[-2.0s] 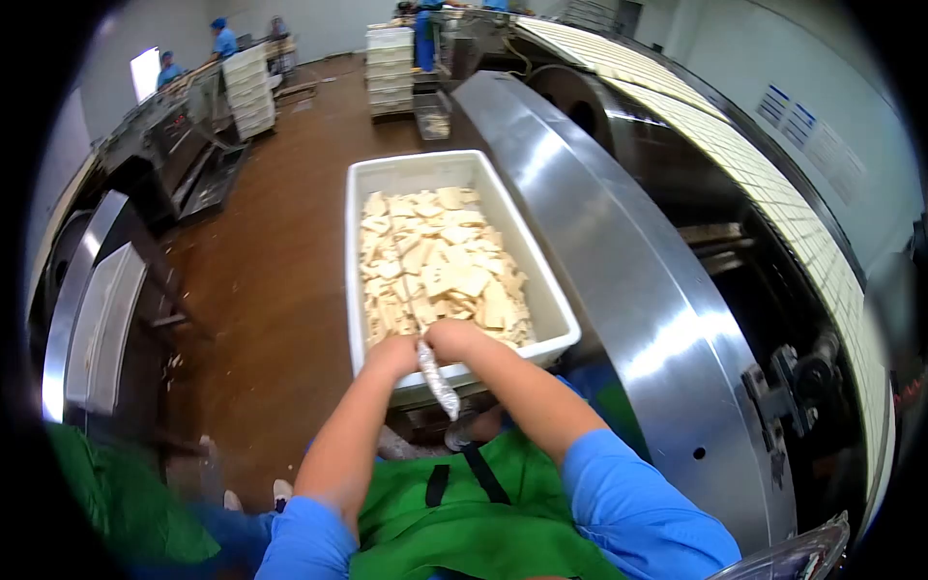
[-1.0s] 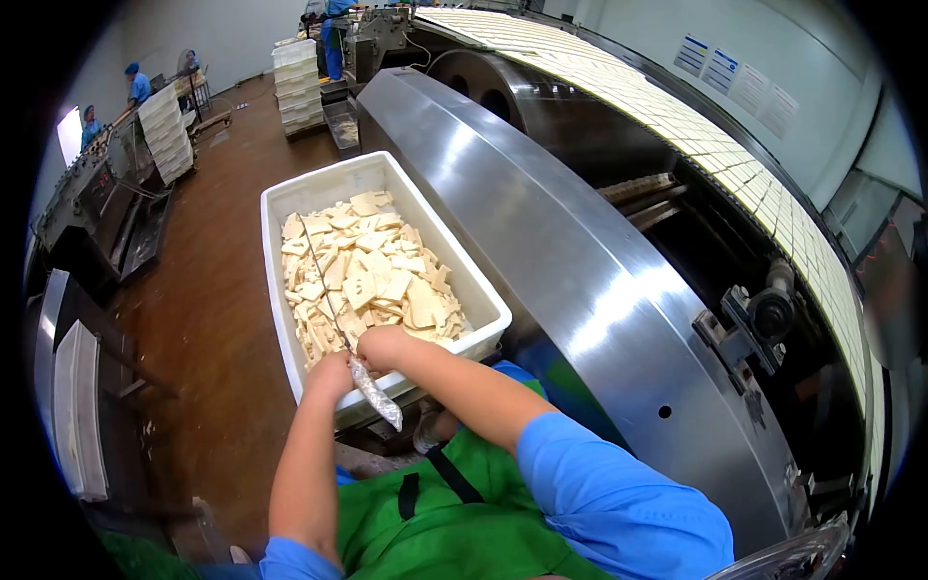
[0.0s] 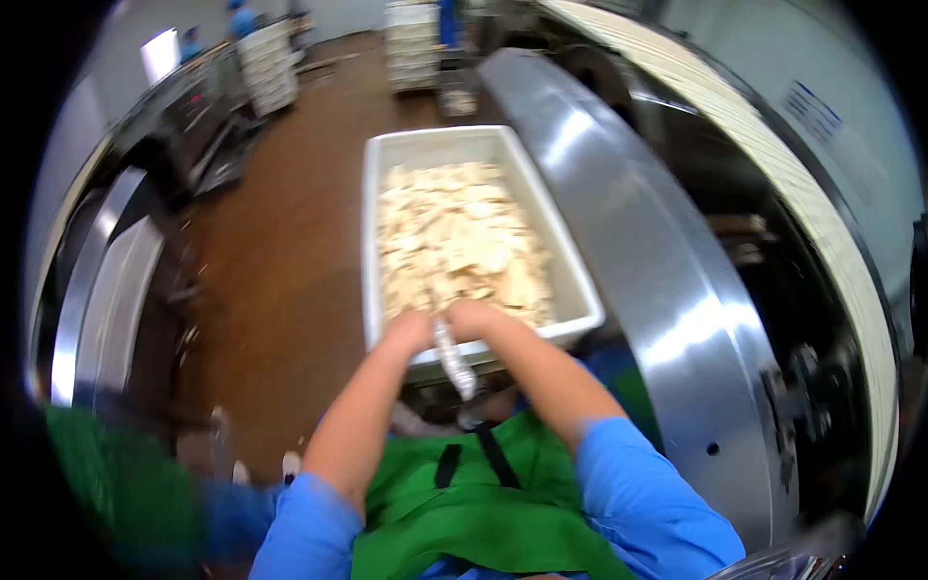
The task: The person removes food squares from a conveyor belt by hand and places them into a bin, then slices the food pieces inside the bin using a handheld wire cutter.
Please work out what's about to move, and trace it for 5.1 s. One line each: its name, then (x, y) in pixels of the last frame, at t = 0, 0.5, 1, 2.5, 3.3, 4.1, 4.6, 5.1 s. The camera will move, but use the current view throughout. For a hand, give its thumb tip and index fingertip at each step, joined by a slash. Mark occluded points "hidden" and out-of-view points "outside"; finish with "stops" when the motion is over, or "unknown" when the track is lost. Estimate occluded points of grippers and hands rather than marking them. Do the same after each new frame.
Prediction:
right hand: (444, 338)/(448, 331) (442, 335)/(446, 325) (442, 335)/(451, 324) (443, 321)/(446, 313) (446, 318)/(449, 311) (449, 321)/(455, 314) stops

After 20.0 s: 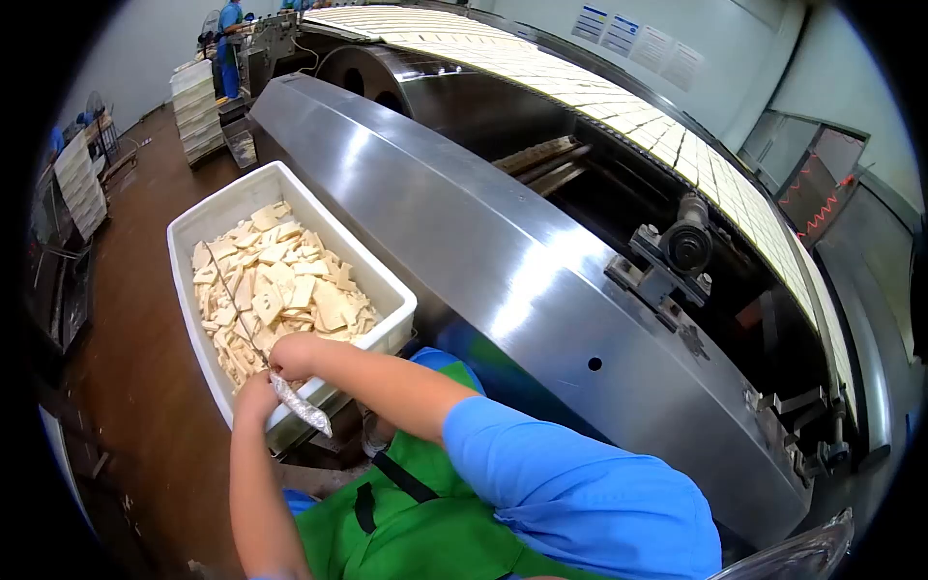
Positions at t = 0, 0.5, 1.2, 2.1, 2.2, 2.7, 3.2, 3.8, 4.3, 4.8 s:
left hand: (285, 381)/(279, 380) (288, 378)/(279, 375) (272, 393)/(267, 395) (284, 385)/(277, 381) stops
right hand: (284, 377)/(285, 373) (283, 377)/(281, 374) (267, 390)/(262, 382) (282, 384)/(282, 372) (282, 385)/(282, 373) (283, 384)/(283, 370) (277, 374)/(282, 363) stops

